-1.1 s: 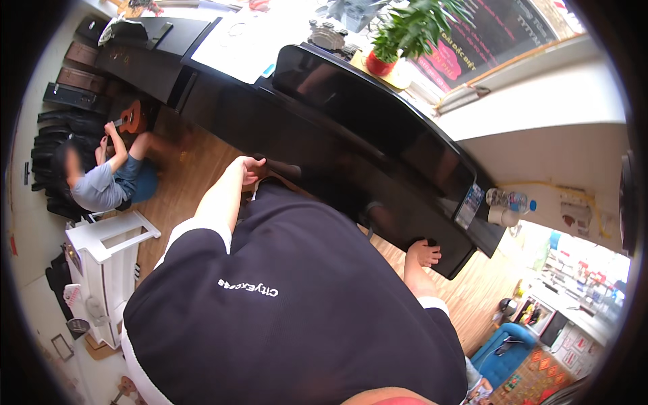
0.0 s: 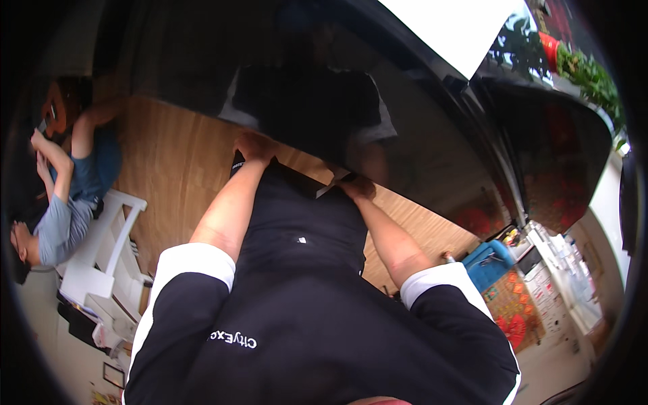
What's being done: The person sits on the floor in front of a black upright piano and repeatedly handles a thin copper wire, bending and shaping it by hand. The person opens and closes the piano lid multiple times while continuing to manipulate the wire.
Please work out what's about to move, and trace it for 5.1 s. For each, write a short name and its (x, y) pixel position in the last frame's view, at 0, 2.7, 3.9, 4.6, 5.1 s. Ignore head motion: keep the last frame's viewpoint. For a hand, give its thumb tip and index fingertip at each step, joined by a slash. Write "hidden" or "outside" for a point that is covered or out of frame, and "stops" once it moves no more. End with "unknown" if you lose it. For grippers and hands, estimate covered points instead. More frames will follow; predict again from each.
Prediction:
thin copper wire (guitar string): hidden hidden hidden (413, 94) (413, 135)
right hand: (337, 182)/(360, 165) (374, 398)/(375, 403) (417, 106)/(409, 105) (425, 102)/(417, 96) (424, 134)/(421, 130)

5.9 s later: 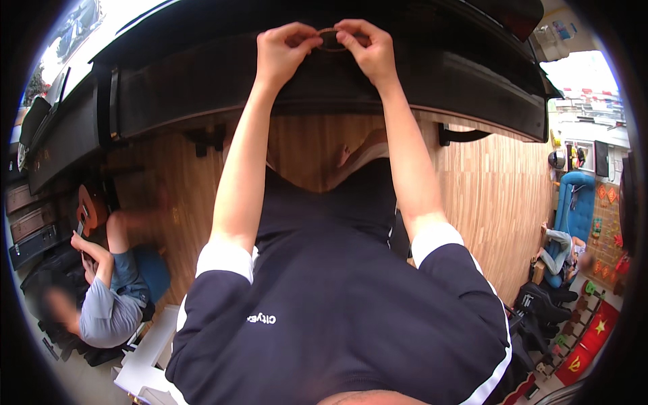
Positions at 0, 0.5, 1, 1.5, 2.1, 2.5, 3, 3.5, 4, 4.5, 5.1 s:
left hand: (317, 39)/(316, 35) (316, 35)/(318, 31) (316, 32)/(317, 26) (323, 36)/(323, 32) (312, 34)/(314, 29) (314, 34)/(319, 28) (317, 34)/(318, 28) (304, 27)/(303, 21) (317, 35)/(321, 24) (305, 29)/(308, 23) (311, 30)/(311, 24)
right hand: (337, 34)/(338, 27) (343, 33)/(342, 29) (341, 38)/(340, 37) (345, 38)/(345, 41) (348, 32)/(345, 32) (340, 36)/(336, 34) (340, 35)/(337, 34) (354, 26)/(349, 26) (340, 33)/(339, 34) (342, 32)/(340, 32) (350, 27)/(347, 27)

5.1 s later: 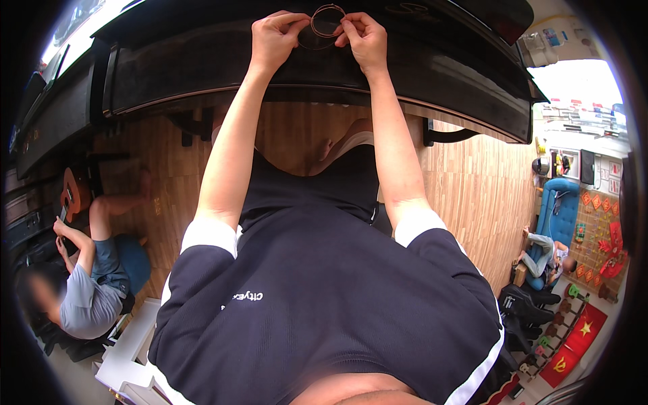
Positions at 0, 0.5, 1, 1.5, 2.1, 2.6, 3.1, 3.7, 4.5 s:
thin copper wire (guitar string): (327, 21) (327, 21) (313, 22) (331, 155) (356, 224) (357, 200) (388, 145) (385, 145) (383, 115)
left hand: (306, 21)/(308, 15) (303, 16)/(308, 10) (300, 14)/(301, 12) (319, 144)/(326, 144) (356, 212)/(355, 217) (351, 189)/(354, 188) (348, 173)/(328, 174) (333, 156)/(323, 147) (345, 186)/(333, 173)
right hand: (344, 21)/(341, 21) (344, 22)/(341, 22) (329, 28)/(328, 24) (340, 180)/(335, 175) (360, 232)/(356, 227) (370, 203)/(361, 205) (396, 120)/(395, 128) (395, 131)/(391, 137) (402, 104)/(394, 111)

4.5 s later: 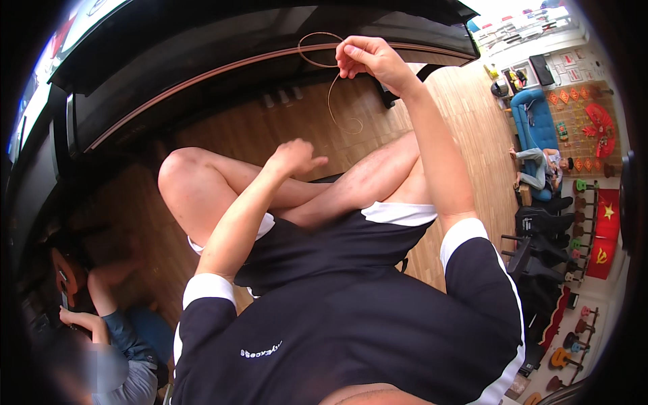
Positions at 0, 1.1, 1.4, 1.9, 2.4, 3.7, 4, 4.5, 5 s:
thin copper wire (guitar string): (329, 67) (330, 66) (337, 66) (299, 58) outside outside outside outside outside
left hand: (324, 162)/(306, 157) (259, 151)/(261, 154) (227, 138)/(229, 139) (148, 121)/(148, 113) unknown
right hand: (342, 50)/(337, 60) (378, 60)/(375, 59) (391, 62)/(388, 59) (376, 66)/(371, 61) (313, 102)/(310, 99) (311, 97)/(303, 94) (310, 96)/(302, 94) (309, 95)/(301, 94) (305, 102)/(298, 100)

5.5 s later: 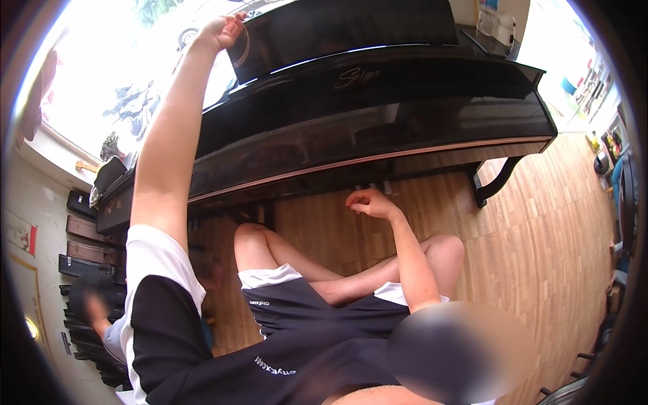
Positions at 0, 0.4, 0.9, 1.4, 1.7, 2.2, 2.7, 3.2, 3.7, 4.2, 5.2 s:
thin copper wire (guitar string): (246, 43) (267, 50) (258, 39) hidden hidden hidden hidden hidden hidden hidden hidden
left hand: (239, 14)/(245, 14) (253, 32)/(257, 35) (263, 41)/(259, 40) (263, 49)/(264, 47) (263, 55)/(264, 53) (261, 106)/(261, 100) (262, 152)/(258, 139) (275, 146)/(270, 131) (270, 150)/(264, 135) (266, 150)/(260, 142) (286, 199)/(278, 199)
right hand: (355, 207)/(351, 204) (350, 212)/(347, 209) (352, 215)/(349, 211) (355, 217)/(351, 213) (355, 218)/(352, 214) (358, 217)/(355, 215) (368, 226)/(367, 223) (349, 232)/(347, 229) (303, 162)/(293, 159) (268, 5)/(267, 8) (317, 81)/(315, 90)

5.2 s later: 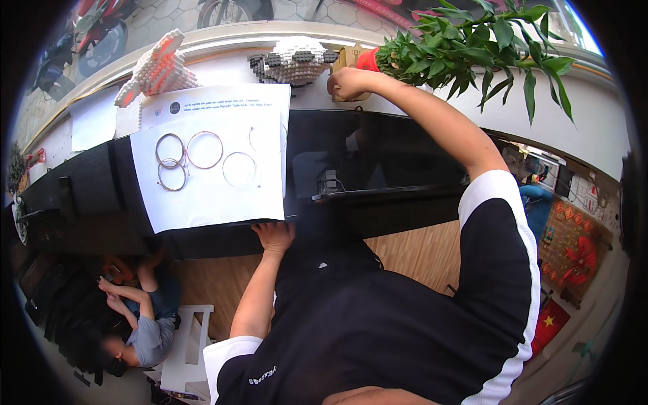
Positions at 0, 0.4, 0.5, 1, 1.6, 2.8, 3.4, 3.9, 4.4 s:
thin copper wire (guitar string): hidden hidden hidden hidden (454, 253) (331, 318) (399, 228) (507, 243) (437, 266)
left hand: (289, 223)/(276, 216) (293, 223)/(281, 221) (294, 221)/(282, 221) (290, 212)/(280, 208) (278, 208)/(273, 195) (145, 354)/(133, 349) (84, 171)/(94, 129) (354, 56)/(353, 63) (329, 85)/(323, 78)
right hand: (341, 90)/(331, 93) (337, 94)/(330, 100) (334, 94)/(329, 100) (363, 93)/(369, 96) (503, 265)/(513, 273) (455, 271)/(454, 272) (468, 257)/(457, 263) (483, 295)/(478, 296) (460, 274)/(452, 282)

